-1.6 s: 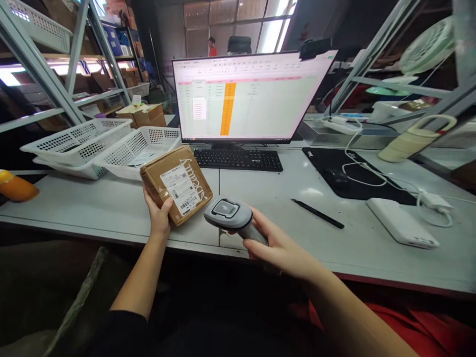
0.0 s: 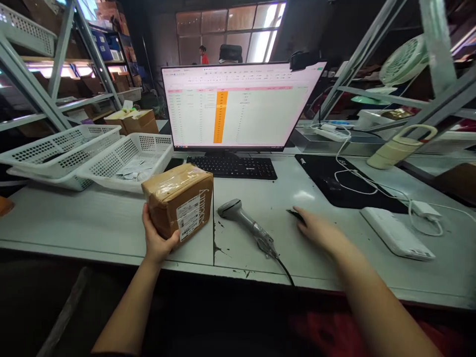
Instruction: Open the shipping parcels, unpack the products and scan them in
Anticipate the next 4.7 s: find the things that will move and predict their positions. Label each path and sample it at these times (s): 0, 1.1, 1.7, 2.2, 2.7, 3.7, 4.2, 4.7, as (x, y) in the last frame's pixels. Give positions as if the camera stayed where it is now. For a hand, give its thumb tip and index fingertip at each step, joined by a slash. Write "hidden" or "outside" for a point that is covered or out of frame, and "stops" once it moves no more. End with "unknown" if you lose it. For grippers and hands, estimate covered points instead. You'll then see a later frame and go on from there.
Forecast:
black utility knife: (297, 215) (208, 234) (201, 231) (216, 270) (217, 264) (225, 259) (231, 270) (194, 194)
brown parcel with white lettering: (180, 203) (184, 220) (179, 229) (181, 226) (181, 225) (185, 228) (184, 224) (175, 216)
left hand: (179, 229)/(144, 204) (157, 229)/(153, 214) (184, 249)/(182, 232) (181, 247)/(188, 223) (182, 239)/(190, 216) (185, 248)/(192, 220) (148, 192)/(154, 191) unknown
right hand: (295, 219)/(290, 205) (203, 214)/(197, 203) (202, 219)/(190, 209) (216, 259)/(204, 252) (210, 246)/(197, 238) (214, 248)/(204, 237) (208, 262)/(210, 239) (190, 186)/(189, 184)

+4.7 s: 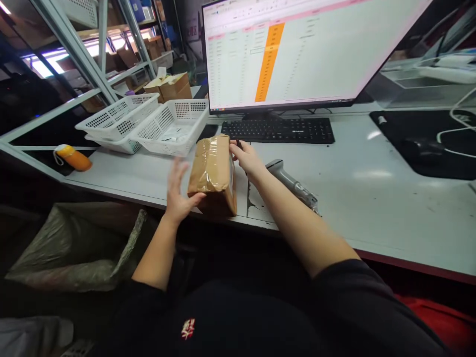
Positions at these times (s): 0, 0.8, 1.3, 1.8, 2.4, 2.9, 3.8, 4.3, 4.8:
black utility knife: (238, 145) (272, 208) (289, 200) (305, 193) (302, 191) (338, 189) (296, 203) (275, 151) (251, 161)
brown parcel with white lettering: (213, 174) (241, 173) (245, 174) (240, 171) (250, 170) (246, 173) (242, 170) (233, 179) (217, 176)
right hand: (231, 143)/(228, 144) (266, 209)/(254, 203) (280, 198)/(267, 192) (291, 194)/(279, 188) (285, 193)/(270, 187) (310, 191)/(299, 183) (290, 194)/(273, 191) (272, 157)/(261, 152) (218, 170)/(214, 173)

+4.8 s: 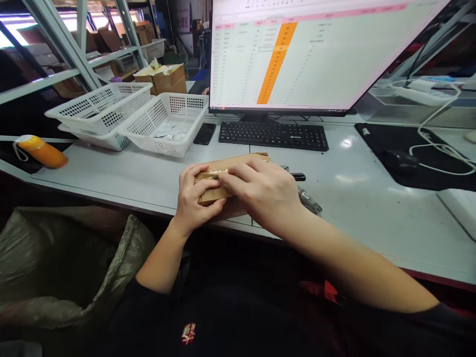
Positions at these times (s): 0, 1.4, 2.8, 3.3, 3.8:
black utility knife: (292, 177) (424, 209) stops
brown parcel with white lettering: (227, 183) (231, 191) (239, 187) (241, 191) (143, 182)
pale blue product box: hidden hidden (240, 187) (236, 195) (255, 132)
left hand: (222, 196)/(219, 184) (225, 163)/(230, 156) (212, 235)/(189, 213) (220, 221)/(210, 200) (145, 209)/(102, 203)
right hand: (233, 179)/(225, 180) (242, 189)/(233, 169) (287, 154)/(270, 143) (265, 198)/(229, 174) (292, 136)/(272, 132)

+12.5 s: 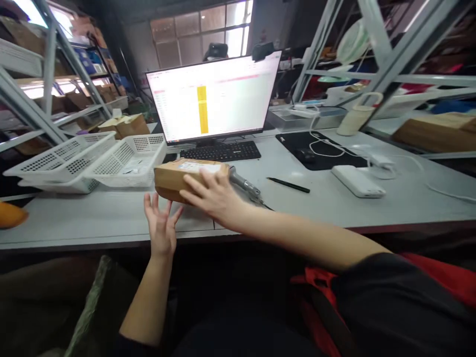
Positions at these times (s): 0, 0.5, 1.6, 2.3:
grey barcode scanner: (245, 185) (237, 182) (206, 161) (240, 189)
brown parcel with blue-and-white label: (190, 180) (181, 192) stops
left hand: (166, 210)/(151, 194) (159, 186)/(147, 183) (161, 188)/(151, 184) (161, 190)/(152, 184)
right hand: (202, 209)/(184, 195) (229, 179)/(232, 163) (197, 167)/(189, 155) (242, 164)/(240, 164)

